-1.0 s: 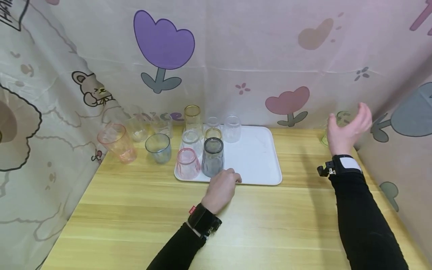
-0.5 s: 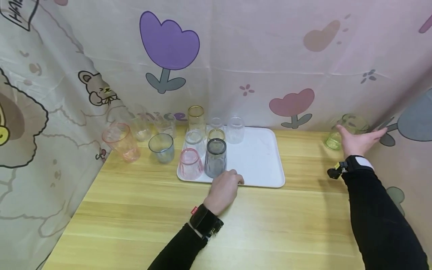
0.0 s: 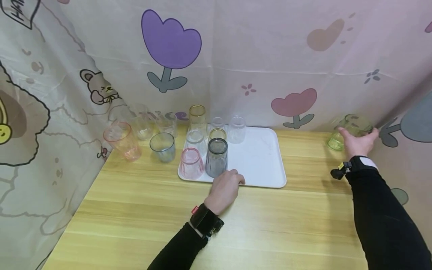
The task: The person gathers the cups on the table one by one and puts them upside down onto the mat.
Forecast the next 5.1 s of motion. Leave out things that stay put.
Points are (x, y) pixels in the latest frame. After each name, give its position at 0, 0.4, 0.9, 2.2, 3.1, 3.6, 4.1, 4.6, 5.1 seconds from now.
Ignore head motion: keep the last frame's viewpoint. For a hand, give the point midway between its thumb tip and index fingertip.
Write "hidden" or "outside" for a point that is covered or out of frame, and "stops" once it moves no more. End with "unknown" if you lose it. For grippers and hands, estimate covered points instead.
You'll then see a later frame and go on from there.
tall green glass: (347, 131) (346, 132) (331, 128) (262, 136) (247, 145) (248, 127) (250, 127) (243, 138) (240, 142)
left hand: (243, 186) (242, 186) (242, 186) (250, 162) (243, 154) (245, 132) (250, 126) (251, 134) (250, 137)
right hand: (367, 126) (365, 129) (351, 124) (279, 130) (261, 134) (281, 132) (285, 147) (286, 157) (286, 160)

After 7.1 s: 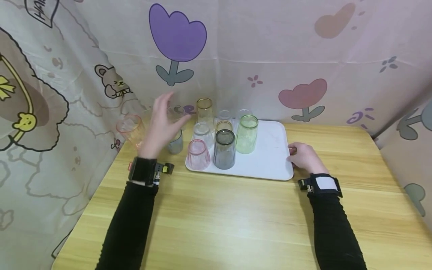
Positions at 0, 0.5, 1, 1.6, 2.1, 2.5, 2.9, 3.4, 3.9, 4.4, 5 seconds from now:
short blue glass: (175, 143) (175, 143) (172, 137) (167, 132) (166, 122) (185, 117) (200, 119) (205, 121) (222, 128) (229, 126) (239, 120)
left hand: (183, 103) (166, 128) (173, 140) (169, 137) (164, 124) (181, 118) (195, 120) (202, 122) (220, 126) (229, 124) (233, 131)
right hand: (294, 153) (294, 154) (295, 154) (294, 154) (294, 154) (294, 154) (294, 152) (287, 127) (245, 139) (239, 133) (254, 127)

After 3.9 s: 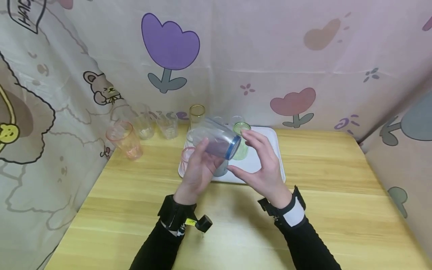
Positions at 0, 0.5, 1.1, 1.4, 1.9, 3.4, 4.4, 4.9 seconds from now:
short blue glass: (217, 139) (224, 137) (234, 130) (245, 132) (253, 143) (241, 165) stops
left hand: (215, 135) (223, 133) (227, 139) (207, 133) (183, 137) (182, 158) (138, 134) (117, 137)
right hand: (240, 148) (233, 142) (248, 135) (258, 132) (257, 140) (241, 160) (255, 141) (274, 143)

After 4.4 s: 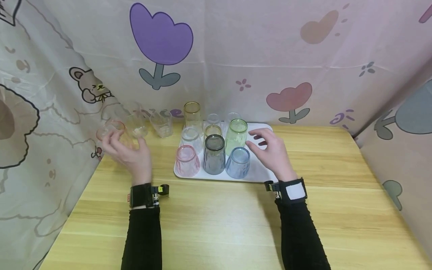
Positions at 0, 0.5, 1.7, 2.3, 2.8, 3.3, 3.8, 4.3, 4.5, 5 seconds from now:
tall pink glass: (116, 137) (115, 138) (115, 139) (128, 131) (143, 125) (162, 123) (184, 126) (201, 131) (209, 133) (219, 134)
left hand: (130, 133) (108, 137) (111, 137) (118, 133) (137, 127) (156, 124) (178, 124) (193, 128) (199, 129) (204, 128)
right hand: (252, 139) (271, 140) (284, 156) (285, 156) (283, 155) (280, 140) (251, 130) (231, 135) (229, 137) (233, 138)

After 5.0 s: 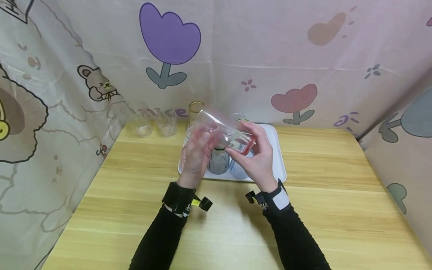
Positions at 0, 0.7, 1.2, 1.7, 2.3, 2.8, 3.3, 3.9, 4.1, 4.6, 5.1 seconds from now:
tall pink glass: (226, 133) (269, 125) (286, 126) (279, 130) (267, 124) stops
left hand: (211, 127) (180, 125) (177, 143) (183, 152) (182, 153) (182, 153) (183, 152) (178, 139) (165, 134) (142, 122) (131, 116)
right hand: (238, 137) (289, 120) (299, 117) (286, 121) (272, 114) (272, 113) (275, 112) (283, 139) (283, 146) (286, 157) (286, 157)

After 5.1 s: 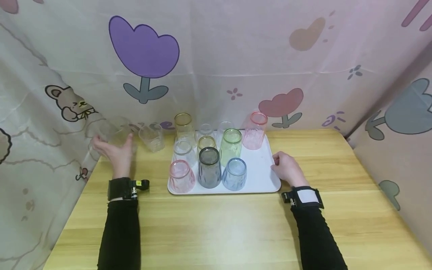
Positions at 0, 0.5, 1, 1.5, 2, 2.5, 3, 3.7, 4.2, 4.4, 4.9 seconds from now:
tall clear glass: (119, 133) (118, 133) (116, 137) (120, 142) (142, 139) (164, 134) (189, 140) (209, 147) (214, 148) (223, 146) (255, 143)
left hand: (111, 133) (111, 132) (110, 134) (114, 135) (128, 133) (152, 130) (177, 136) (197, 147) (200, 144) (196, 140) (181, 136)
right hand: (278, 162) (278, 163) (278, 162) (279, 162) (279, 162) (278, 154) (269, 136) (234, 156) (237, 155) (245, 152) (278, 140)

